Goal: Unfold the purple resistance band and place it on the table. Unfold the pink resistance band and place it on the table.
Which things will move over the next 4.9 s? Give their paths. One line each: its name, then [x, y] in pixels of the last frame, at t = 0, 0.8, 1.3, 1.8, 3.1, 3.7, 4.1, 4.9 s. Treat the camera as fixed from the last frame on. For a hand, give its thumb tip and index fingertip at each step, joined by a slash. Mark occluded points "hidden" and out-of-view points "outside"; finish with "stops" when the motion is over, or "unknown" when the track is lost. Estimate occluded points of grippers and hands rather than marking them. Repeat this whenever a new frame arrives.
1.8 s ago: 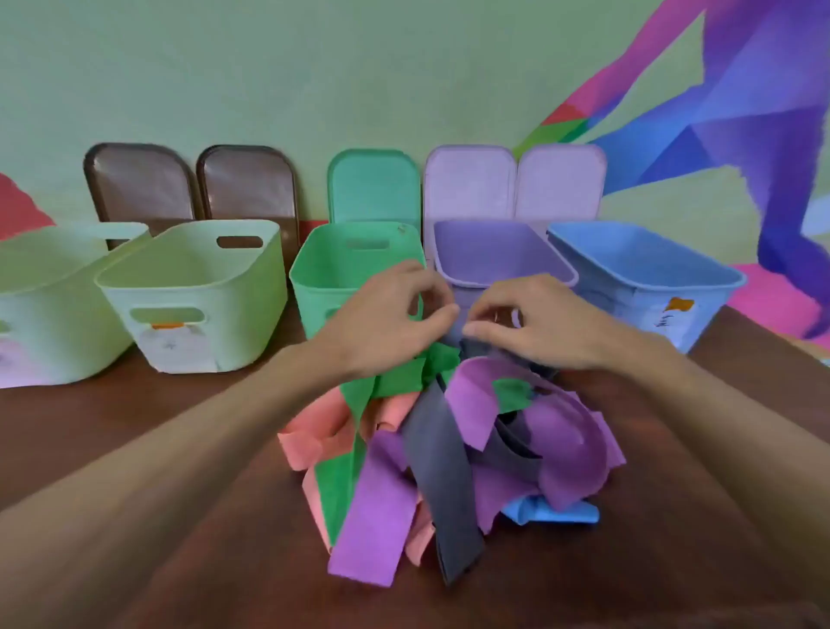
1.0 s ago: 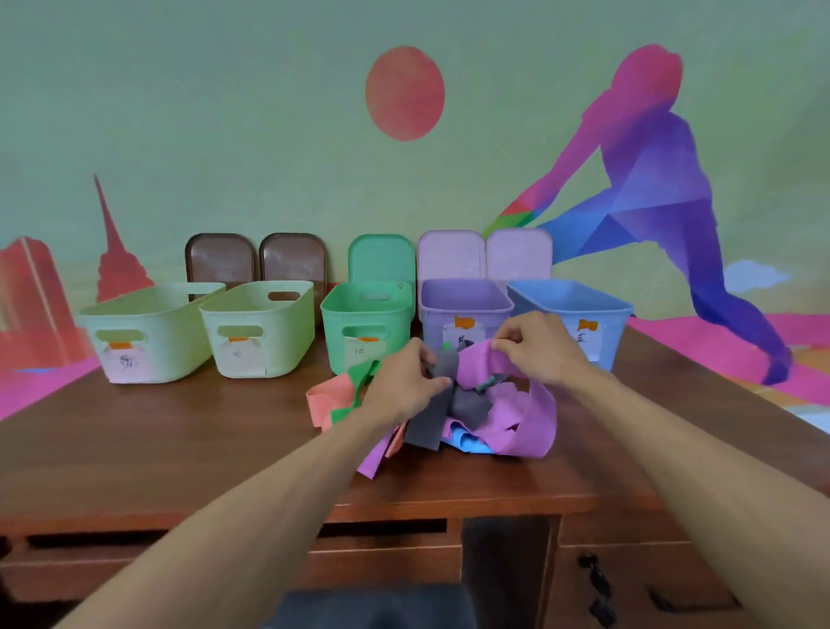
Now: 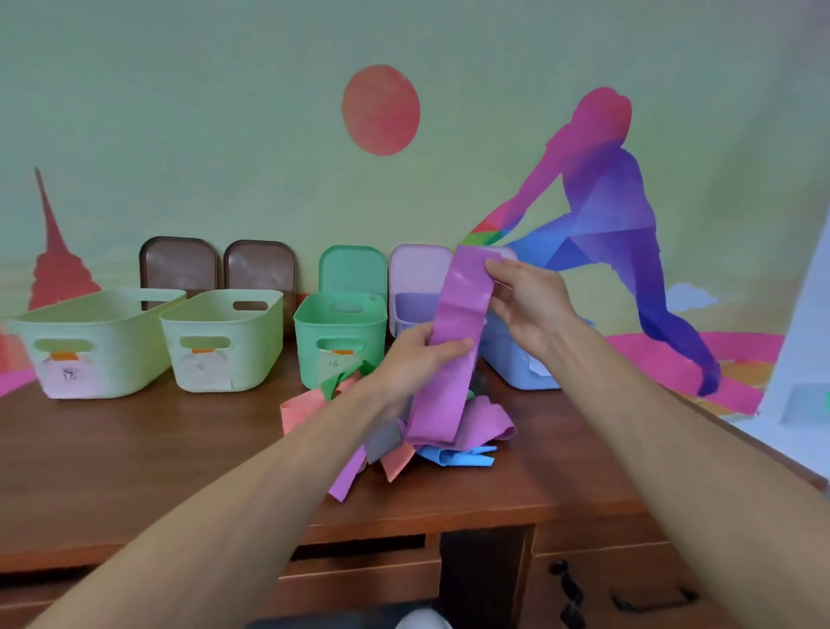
purple resistance band: [454, 340] [218, 422] [212, 467] [213, 479] [209, 492] stops
pink resistance band: [301, 411] [301, 411] [301, 411] [301, 411] [321, 406] [311, 381] [330, 356] [300, 334]
left hand: [469, 344]/[470, 340] [223, 416]/[227, 424] [213, 469]/[206, 470] [216, 476]/[194, 455] [300, 368]/[304, 373] [297, 319]/[300, 326] [312, 336]/[323, 341] [293, 315]/[287, 329]
right hand: [485, 267]/[481, 260] [287, 349]/[283, 340] [246, 405]/[256, 396] [262, 402]/[266, 400] [321, 375]/[320, 378] [312, 343]/[308, 328] [336, 312]/[337, 293] [357, 292]/[370, 277]

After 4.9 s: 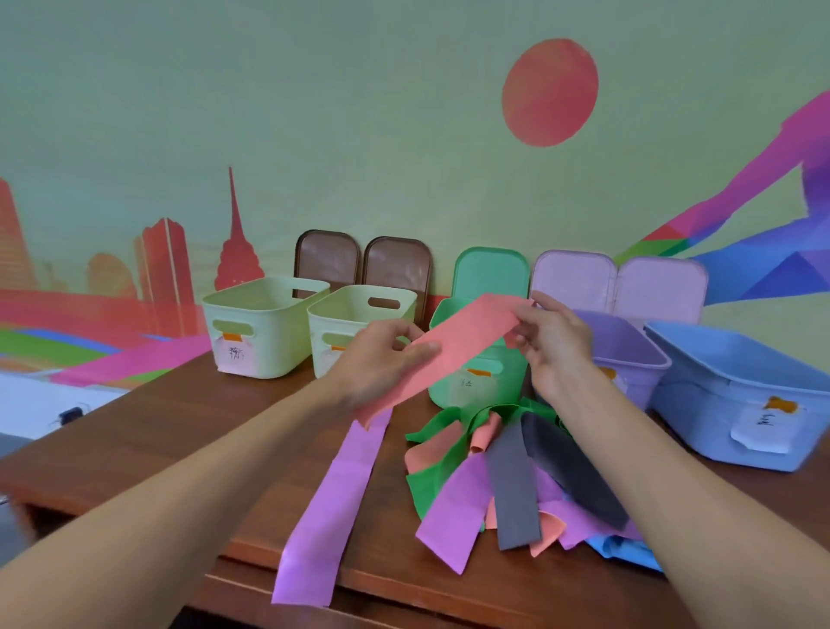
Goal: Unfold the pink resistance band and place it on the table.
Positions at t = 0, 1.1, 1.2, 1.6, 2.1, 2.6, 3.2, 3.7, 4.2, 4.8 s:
pink resistance band: [441, 353] [297, 450] [290, 457] [286, 478] [262, 506] [277, 469] stops
pink resistance band: [432, 450] [432, 450] [432, 450] [432, 450] [432, 450] [432, 450] [462, 455] [476, 401] [533, 410] [515, 379]
left hand: [441, 336]/[432, 351] [267, 465]/[256, 479] [262, 473]/[249, 482] [259, 492]/[246, 481] [285, 479]/[288, 460] [405, 448]/[414, 444] [441, 442]/[437, 441] [466, 390]/[461, 394] [513, 439]/[511, 448] [508, 363]/[498, 377]
right hand: [512, 313]/[528, 295] [352, 382]/[352, 377] [344, 390]/[345, 388] [327, 404]/[334, 401] [347, 388]/[358, 377] [437, 412]/[443, 420] [491, 453]/[486, 423] [500, 373]/[500, 374] [581, 337]/[581, 334] [599, 350]/[605, 346]

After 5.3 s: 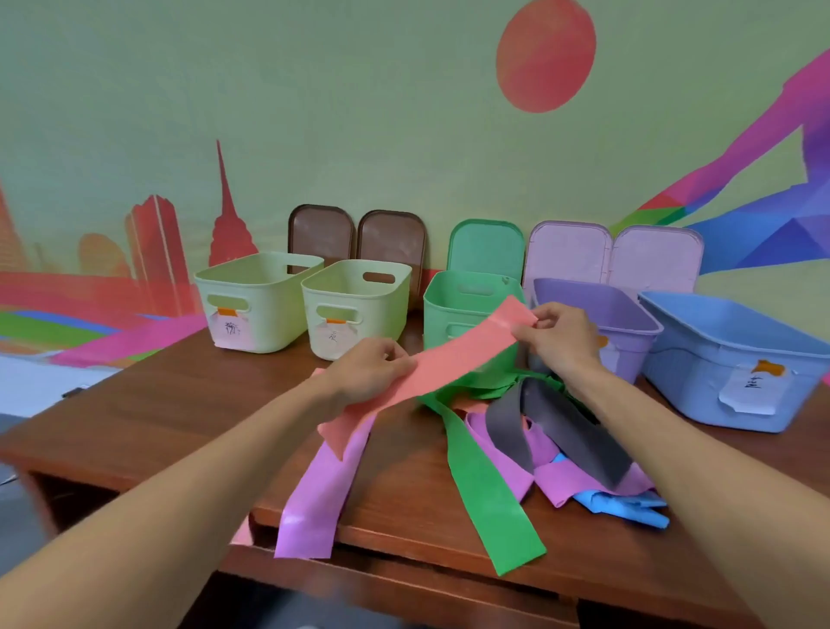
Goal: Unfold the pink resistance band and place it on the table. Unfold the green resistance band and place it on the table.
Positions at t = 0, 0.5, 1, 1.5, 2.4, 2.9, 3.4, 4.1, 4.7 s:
pink resistance band: [431, 368] [281, 406] [269, 443] [273, 449] [265, 451] stops
green resistance band: [477, 473] [477, 473] [477, 473] [477, 473] [477, 473] [473, 470] [462, 465] [473, 433] [487, 419]
left hand: [418, 355]/[411, 372] [257, 399]/[262, 409] [252, 441]/[252, 439] [262, 435]/[259, 435] [373, 418]/[387, 410] [454, 399]/[449, 404] [439, 393]/[446, 397] [463, 404]/[473, 404] [483, 428]/[473, 422]
right hand: [517, 331]/[522, 321] [371, 340]/[371, 334] [324, 361]/[329, 363] [330, 368]/[334, 371] [411, 361]/[414, 365] [465, 373]/[465, 388] [475, 384]/[475, 375] [505, 339]/[496, 338] [516, 347]/[528, 341]

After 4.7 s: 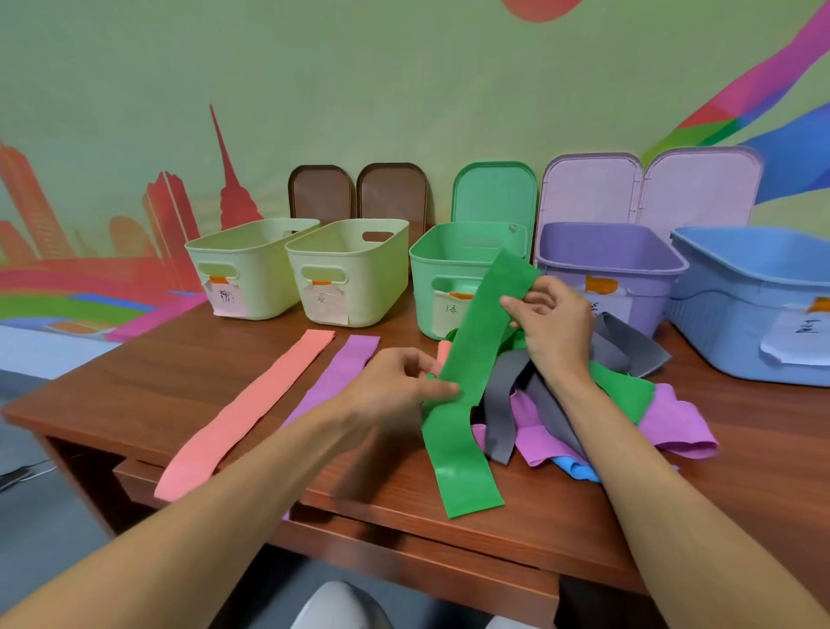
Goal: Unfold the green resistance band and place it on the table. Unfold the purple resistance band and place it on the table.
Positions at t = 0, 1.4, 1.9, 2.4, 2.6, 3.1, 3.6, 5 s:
green resistance band: [464, 376] [209, 380] [218, 403] [196, 401] stops
purple resistance band: [480, 434] [480, 434] [480, 434] [480, 434] [480, 434] [415, 395] [387, 393] [510, 287]
left hand: [458, 386]/[447, 380] [200, 361]/[194, 370] [197, 384]/[186, 387] [207, 367]/[210, 354] [263, 363]/[277, 358] [390, 422]/[381, 416] [356, 364]/[343, 361] [483, 363]/[500, 371]
right hand: [504, 296]/[518, 289] [294, 303]/[298, 299] [281, 329]/[283, 328] [289, 318]/[297, 320] [326, 325]/[332, 327] [438, 349]/[436, 362] [374, 370]/[370, 366] [519, 285]/[525, 270]

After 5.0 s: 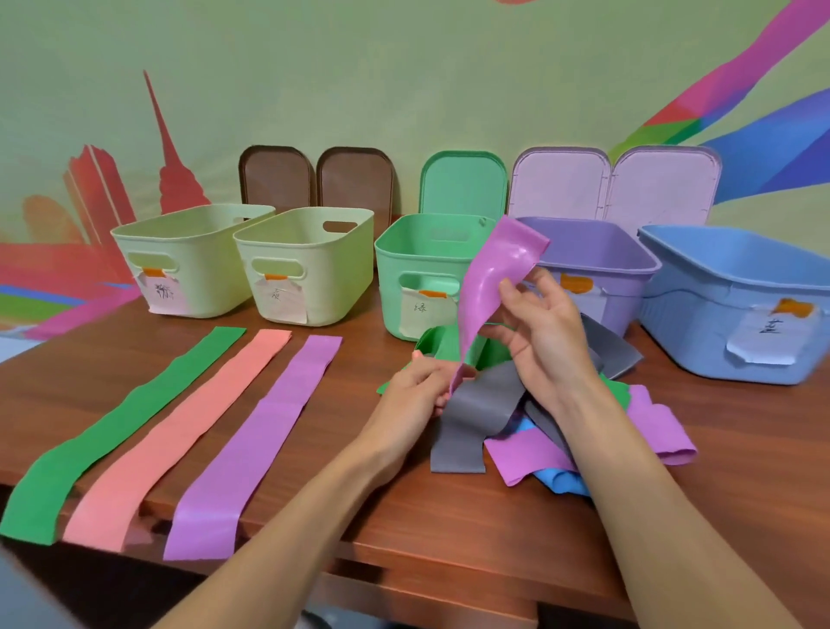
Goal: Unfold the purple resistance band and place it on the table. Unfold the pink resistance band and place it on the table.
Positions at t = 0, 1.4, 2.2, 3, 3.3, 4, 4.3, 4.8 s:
purple resistance band: [486, 285] [354, 382] [240, 430] [248, 437] [245, 438] [250, 445] stops
left hand: [457, 368]/[474, 376] [341, 368]/[347, 386] [234, 409]/[222, 419] [256, 410]/[250, 421] [245, 427]/[241, 419] [248, 450]/[245, 410] [251, 445]/[258, 425] [374, 374]/[385, 370]
right hand: [496, 284]/[503, 267] [457, 299]/[451, 287] [324, 329]/[328, 328] [320, 341]/[319, 348] [294, 373]/[320, 352] [292, 375]/[315, 359] [294, 372]/[320, 362] [402, 326]/[402, 333]

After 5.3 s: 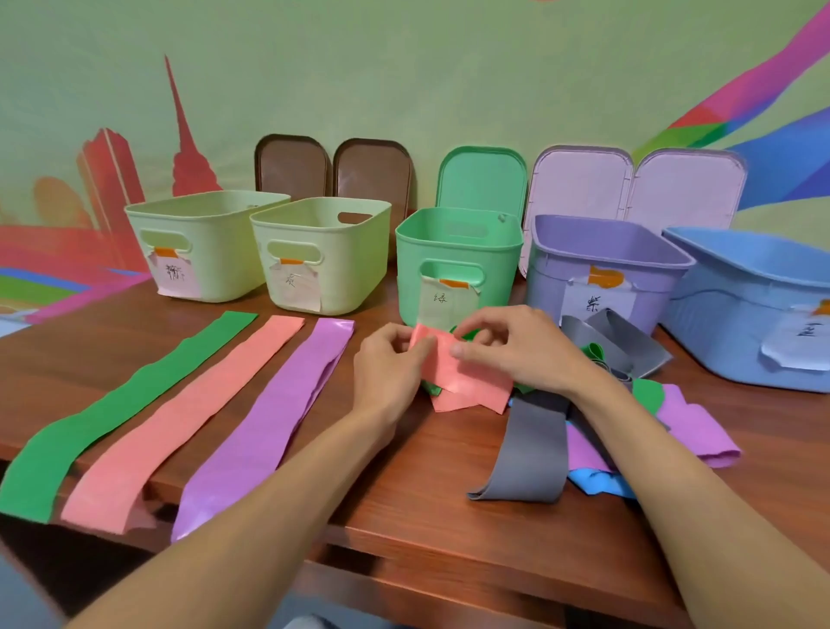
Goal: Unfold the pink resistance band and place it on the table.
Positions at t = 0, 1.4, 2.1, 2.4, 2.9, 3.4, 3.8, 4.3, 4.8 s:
pink resistance band: [460, 374] [493, 324] [477, 316] [400, 293] [115, 378] [155, 396] [175, 400] [168, 417] [159, 452]
left hand: [430, 334]/[428, 339] [462, 343]/[471, 353] [441, 335]/[447, 332] [381, 316]/[371, 321] [157, 345]/[144, 362] [168, 381]/[162, 390] [196, 389]/[172, 396] [190, 393]/[174, 383] [210, 375]/[226, 359]
right hand: [449, 345]/[454, 343] [524, 271]/[524, 272] [545, 251]/[554, 242] [493, 229]/[503, 227] [289, 281]/[294, 274] [274, 315]/[286, 317] [282, 319]/[293, 320] [269, 321]/[275, 324] [298, 317]/[293, 321]

